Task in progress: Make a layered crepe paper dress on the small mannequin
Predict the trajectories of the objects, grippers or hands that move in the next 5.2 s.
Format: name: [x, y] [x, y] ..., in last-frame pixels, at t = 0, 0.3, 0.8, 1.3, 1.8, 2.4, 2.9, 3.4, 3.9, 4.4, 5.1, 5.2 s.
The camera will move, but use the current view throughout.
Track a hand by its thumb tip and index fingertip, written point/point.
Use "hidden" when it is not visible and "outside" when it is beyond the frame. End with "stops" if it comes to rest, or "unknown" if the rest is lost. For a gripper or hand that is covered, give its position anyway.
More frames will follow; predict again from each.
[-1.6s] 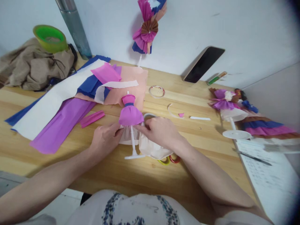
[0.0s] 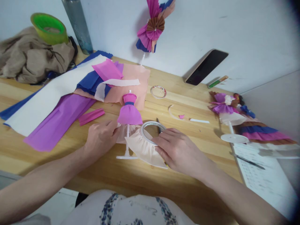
pale cream gathered crepe paper skirt layer: [142, 143] [142, 143] [143, 142] [142, 144] [143, 143] [143, 143] [143, 141] [141, 141] [142, 141] [133, 134] [126, 131] [125, 130]
white double-sided tape roll: [153, 133] [155, 134] [157, 133] [157, 136] [159, 136] [157, 135] stops
left hand: [116, 126]/[113, 134] [114, 125]/[112, 133] [114, 125]/[114, 130] [114, 126]/[113, 132] [114, 126]/[113, 132] [114, 126]/[112, 134] [115, 125]/[113, 132] [116, 125]/[114, 131] [116, 125]/[113, 132] [121, 128]/[111, 137] [122, 127]/[114, 134] [124, 127]/[117, 132]
right hand: [157, 144]/[155, 147] [160, 144]/[157, 147] [159, 146]/[158, 145] [160, 157]/[159, 142] [158, 156]/[154, 137] [162, 155]/[160, 154] [148, 135]/[151, 132] [139, 121]/[141, 127] [137, 123]/[140, 126] [135, 145]/[126, 145] [133, 143]/[128, 141] [132, 143]/[128, 142]

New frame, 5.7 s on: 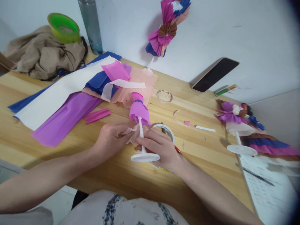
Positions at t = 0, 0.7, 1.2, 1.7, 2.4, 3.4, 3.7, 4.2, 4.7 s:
pale cream gathered crepe paper skirt layer: [135, 137] [134, 143] [134, 140] [133, 141] [133, 140] [133, 144] [132, 140] [135, 142] [134, 141]
left hand: [134, 131]/[124, 142] [129, 141]/[134, 144] [130, 137]/[130, 142] [128, 134]/[125, 141] [130, 134]/[132, 137] [132, 140]/[135, 142] [129, 132]/[130, 136] [130, 136]/[133, 139] [132, 138]/[135, 143]
right hand: [140, 146]/[135, 145] [142, 146]/[137, 145] [139, 148]/[135, 147] [138, 150]/[135, 145] [139, 152]/[136, 145] [140, 151]/[136, 149] [142, 151]/[137, 151] [143, 152]/[137, 151] [143, 153]/[134, 151]

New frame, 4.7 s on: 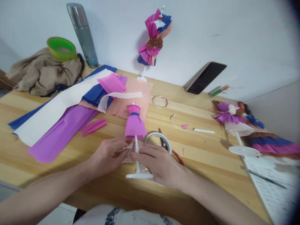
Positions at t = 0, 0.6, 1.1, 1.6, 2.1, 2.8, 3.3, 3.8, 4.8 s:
small mannequin with pink and purple dress and blue belt: [135, 130] [141, 127] [144, 123] [142, 122] [136, 122] [133, 126] [132, 126] [136, 123] [131, 122]
pale cream gathered crepe paper skirt layer: [130, 152] [130, 154] [131, 147] [130, 146] [128, 147] [125, 143] stops
left hand: [128, 148]/[131, 153] [128, 147]/[132, 150] [123, 137]/[116, 145] [119, 136]/[116, 143] [123, 143]/[131, 142] [119, 134]/[121, 137] [118, 135]/[119, 138] [118, 140]/[118, 146] [120, 139]/[121, 146]
right hand: [138, 164]/[130, 162] [139, 158]/[142, 158] [144, 150]/[148, 149] [141, 151]/[145, 149] [134, 151]/[135, 149] [131, 156]/[133, 152] [130, 156]/[132, 153] [132, 151]/[133, 149] [134, 151]/[135, 145]

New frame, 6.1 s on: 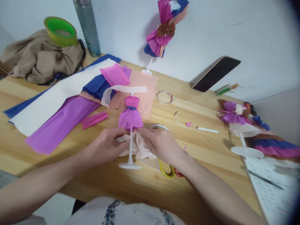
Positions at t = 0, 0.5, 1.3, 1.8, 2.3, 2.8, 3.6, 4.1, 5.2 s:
small mannequin with pink and purple dress and blue belt: [131, 122] [131, 123] [136, 124] stops
pale cream gathered crepe paper skirt layer: [138, 146] [140, 148] [143, 152] [144, 151] [142, 150] [143, 148] [140, 141] stops
left hand: [130, 140]/[129, 143] [132, 145]/[132, 136] [130, 145]/[129, 139] [130, 145]/[130, 139] [132, 143]/[131, 138] [132, 143]/[131, 138] [132, 138]/[131, 138] [125, 134]/[124, 139] [128, 135]/[134, 133]
right hand: [146, 136]/[137, 131] [145, 138]/[137, 132] [138, 137]/[145, 135] [140, 138]/[146, 139] [141, 141]/[147, 143] [146, 134]/[149, 136] [137, 162]/[137, 168] [138, 165]/[134, 169] [135, 166]/[131, 168]

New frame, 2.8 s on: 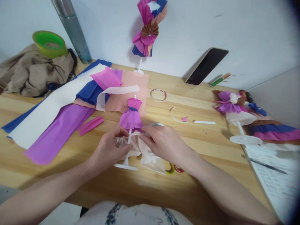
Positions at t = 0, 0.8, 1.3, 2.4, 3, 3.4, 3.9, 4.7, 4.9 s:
pale cream gathered crepe paper skirt layer: [140, 148] [136, 142] [136, 143] [137, 144] [138, 143] [139, 143] [137, 144] stops
left hand: [128, 145]/[127, 139] [127, 140]/[127, 140] [121, 137]/[120, 141] [124, 137]/[130, 134] [126, 138]/[127, 144] [127, 140]/[127, 145] [124, 135]/[126, 137] [123, 135]/[124, 141] [124, 137]/[125, 142]
right hand: [142, 134]/[145, 136] [133, 163]/[134, 169] [132, 167]/[130, 170] [130, 168]/[127, 170] [131, 165]/[127, 170] [132, 167]/[127, 170] [128, 168]/[126, 170] [128, 169]/[126, 172] [128, 168]/[126, 172]

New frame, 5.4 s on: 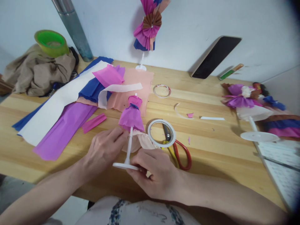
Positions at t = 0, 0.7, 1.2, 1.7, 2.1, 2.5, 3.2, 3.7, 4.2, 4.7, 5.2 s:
small mannequin with pink and purple dress and blue belt: [132, 122] [128, 120] [128, 121] stops
pale cream gathered crepe paper skirt layer: [140, 141] [138, 139] [136, 140] [137, 139] [138, 139] [138, 139] [138, 137] [138, 138] [137, 137] [132, 141] [133, 144]
left hand: [121, 137]/[125, 139] [122, 132]/[125, 126] [118, 132]/[124, 126] [117, 134]/[124, 131] [117, 132]/[116, 135] [118, 130]/[116, 137] [118, 129]/[116, 134] [114, 128]/[116, 131] [117, 126]/[117, 132] [118, 127]/[117, 132] [119, 128]/[118, 134]
right hand: [131, 166]/[135, 172] [133, 163]/[138, 172] [135, 164]/[136, 171] [135, 164]/[138, 174] [133, 166]/[134, 173] [127, 171]/[132, 172] [134, 162]/[133, 166] [131, 167]/[134, 171] [134, 163]/[132, 162] [135, 138]/[134, 143] [133, 138]/[131, 141]

